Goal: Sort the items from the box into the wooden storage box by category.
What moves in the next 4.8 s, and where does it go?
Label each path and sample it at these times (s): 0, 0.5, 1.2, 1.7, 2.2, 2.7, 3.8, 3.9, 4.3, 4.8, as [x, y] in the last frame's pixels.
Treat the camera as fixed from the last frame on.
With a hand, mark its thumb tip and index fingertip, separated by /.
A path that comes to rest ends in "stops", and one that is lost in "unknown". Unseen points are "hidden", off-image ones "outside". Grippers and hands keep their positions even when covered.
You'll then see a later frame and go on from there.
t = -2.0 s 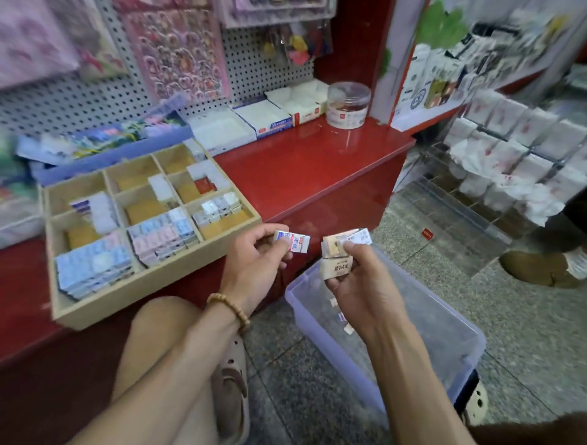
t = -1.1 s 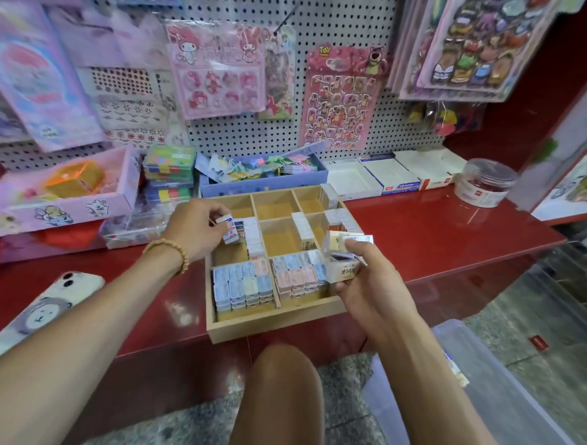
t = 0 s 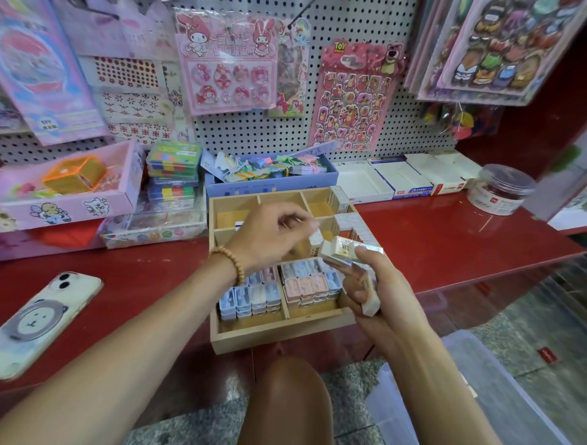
white eraser: [369, 250] [318, 217] [349, 202] hidden hidden hidden hidden hidden hidden hidden
tan eraser: [342, 249] [371, 243] [397, 228] [384, 225] [320, 227] [317, 234] hidden hidden hidden hidden
white eraser: hidden [396, 248] [420, 232] [409, 232] [388, 236] [387, 243] [376, 239] [375, 235] [346, 196] [348, 204]
tan eraser: [370, 295] [394, 291] [423, 270] [414, 272] [395, 284] [403, 295] [398, 290] [396, 285] [413, 249] [416, 231]
left hand: [316, 226]/[317, 226] [308, 217]/[315, 211] [346, 205]/[350, 200] [355, 188]/[355, 196] [322, 226]/[335, 218] [322, 241]/[329, 233] [349, 221]/[348, 228] [365, 231]/[364, 227] [345, 193]/[344, 192] [346, 197]/[347, 203]
right hand: [350, 248]/[343, 250] [373, 246]/[368, 244] [406, 231]/[403, 229] [396, 228]/[394, 231] [383, 231]/[376, 237] [391, 249]/[382, 259] [383, 244]/[380, 241] [379, 239]/[376, 236] [423, 235]/[408, 226] [416, 240]/[421, 231]

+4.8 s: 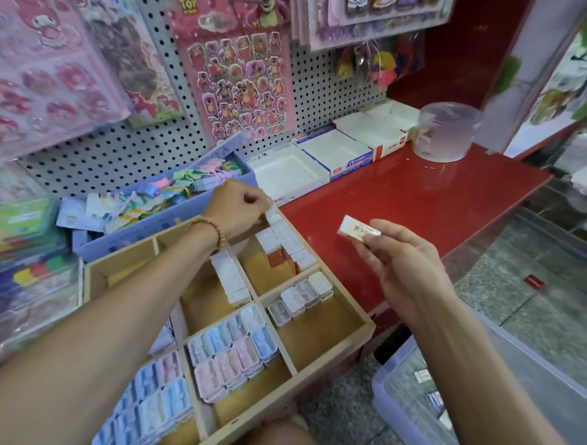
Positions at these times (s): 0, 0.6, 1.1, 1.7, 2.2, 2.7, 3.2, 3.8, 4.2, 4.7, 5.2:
tan eraser: [359, 229] [328, 228] [218, 256] [201, 264] [202, 263] [203, 265] [203, 265] hidden hidden hidden hidden
tan eraser: hidden hidden hidden hidden hidden [472, 364] [472, 364] [472, 364] [472, 361] [480, 365] [526, 420]
left hand: [267, 204]/[270, 211] [291, 199]/[294, 208] [206, 248]/[207, 233] [210, 270]/[209, 263] [215, 272]/[210, 253] [358, 332]/[368, 333] [486, 438]/[495, 439] [442, 400]/[424, 388] stops
right hand: [362, 239]/[365, 224] [334, 238]/[337, 223] [274, 273]/[274, 275] [340, 257]/[333, 252] [360, 266]/[353, 262] [551, 351]/[542, 337] outside [501, 402]/[500, 403] [456, 357]/[457, 365] [459, 365]/[457, 367] [510, 416]/[485, 383]

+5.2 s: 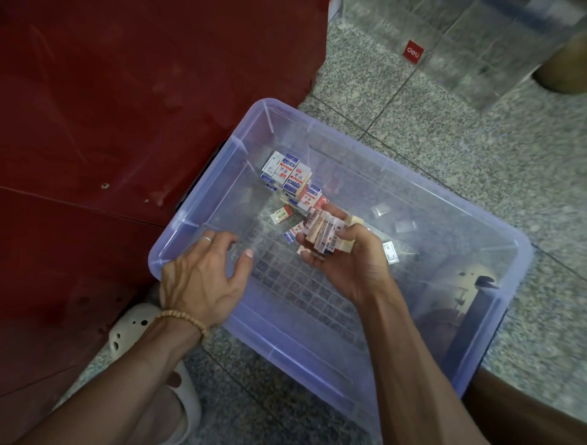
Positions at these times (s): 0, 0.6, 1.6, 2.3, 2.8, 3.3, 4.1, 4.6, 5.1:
red and white eraser: [312, 223] [236, 246] hidden outside hidden hidden hidden hidden hidden
tan eraser: [317, 228] [257, 270] hidden hidden hidden hidden hidden hidden hidden
tan eraser: [349, 235] [307, 266] hidden hidden hidden hidden hidden hidden hidden
red and white eraser: [333, 236] [286, 278] hidden hidden hidden hidden hidden hidden hidden
blue and white eraser: [325, 232] [271, 277] hidden hidden hidden hidden hidden hidden hidden
right hand: [332, 236]/[316, 207] [277, 275]/[238, 223] unknown

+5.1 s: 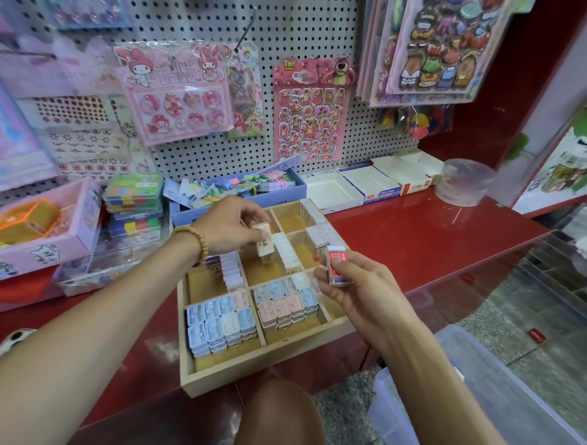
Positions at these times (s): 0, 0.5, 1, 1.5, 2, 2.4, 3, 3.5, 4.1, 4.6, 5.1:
red and white eraser: [338, 265] [350, 258] [339, 267] [319, 249] [325, 245] hidden hidden hidden hidden hidden hidden
blue and white eraser: [330, 270] [354, 278] [354, 270] [384, 275] [397, 269] [392, 272] [294, 267] [207, 258] [212, 261] [220, 258] [220, 258]
left hand: [267, 233]/[270, 226] [274, 251]/[273, 241] [311, 227]/[309, 227] [317, 243]/[317, 233] [326, 246]/[328, 242] [337, 232]/[334, 232] [299, 277]/[297, 262] [214, 263]/[213, 252] [214, 261]/[216, 246] [236, 244]/[236, 233] [406, 328]/[418, 322]
right hand: [327, 260]/[319, 254] [344, 254]/[334, 246] [331, 266]/[337, 253] [376, 277]/[371, 268] [393, 268]/[384, 257] [387, 276]/[385, 266] [300, 280]/[301, 270] [332, 249]/[329, 245] [336, 259]/[328, 254] [386, 266]/[380, 258] [563, 344]/[555, 332]

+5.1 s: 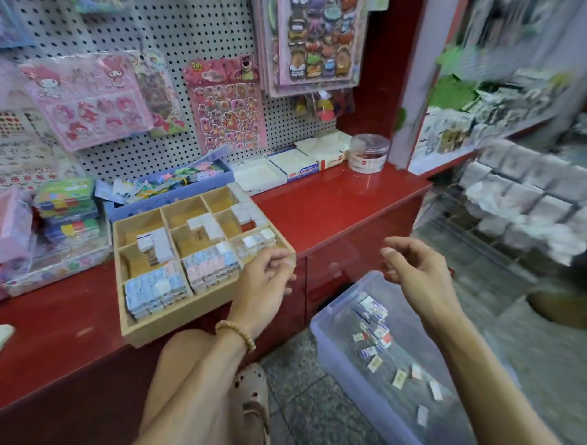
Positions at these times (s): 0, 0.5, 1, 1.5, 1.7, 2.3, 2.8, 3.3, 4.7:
pair of red and white erasers: hidden hidden hidden hidden hidden hidden [390, 327] [377, 297] [235, 214]
tan eraser: hidden hidden hidden hidden hidden hidden [393, 340] [384, 301] [296, 237]
white eraser: hidden hidden hidden hidden hidden hidden [403, 333] [395, 299] [299, 237]
blue and white eraser: hidden [383, 311] [383, 311] [382, 312] [380, 313] [390, 317] [417, 334] [412, 300] [312, 240]
tan and blue eraser pair: hidden hidden hidden hidden hidden hidden [409, 335] [403, 300] [305, 238]
left hand: [288, 260]/[294, 254] [352, 315]/[355, 317] [354, 325]/[343, 327] [353, 325]/[345, 325] [353, 325]/[346, 325] [353, 326]/[345, 326] [354, 321]/[350, 319] [374, 306]/[374, 293] [232, 212]/[232, 194]
right hand: [385, 250]/[380, 243] [436, 323]/[433, 319] [386, 320]/[385, 327] [369, 314]/[373, 317] [367, 316]/[372, 316] [377, 318]/[379, 319] [401, 333]/[392, 321] [379, 306]/[376, 292] [303, 218]/[292, 226]

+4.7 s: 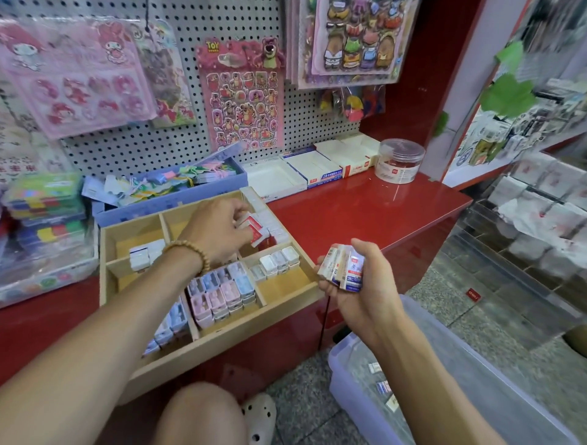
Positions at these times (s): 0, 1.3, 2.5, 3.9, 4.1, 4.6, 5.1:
pair of red and white erasers: [254, 229] [266, 236] hidden hidden hidden hidden hidden
tan eraser: [328, 262] [330, 264] [205, 237] [204, 242] [204, 242] hidden hidden
white eraser: [337, 264] [339, 262] [282, 257] [236, 194] hidden hidden hidden
blue and white eraser: [354, 270] [354, 267] [299, 253] [297, 196] [295, 193] [247, 208] [149, 241]
tan and blue eraser pair: [344, 266] [345, 264] [290, 255] [289, 206] [289, 207] [258, 227] [242, 246]
left hand: [251, 226]/[251, 204] [265, 235]/[267, 225] [207, 237]/[202, 223] [239, 198]/[237, 187] [237, 183]/[238, 176] [245, 208]/[246, 202] [153, 235]/[143, 232]
right hand: [343, 242]/[328, 249] [348, 255]/[332, 254] [292, 239]/[279, 246] [295, 197]/[285, 197] [295, 194]/[284, 197] [247, 207]/[247, 211] [238, 243]/[233, 239]

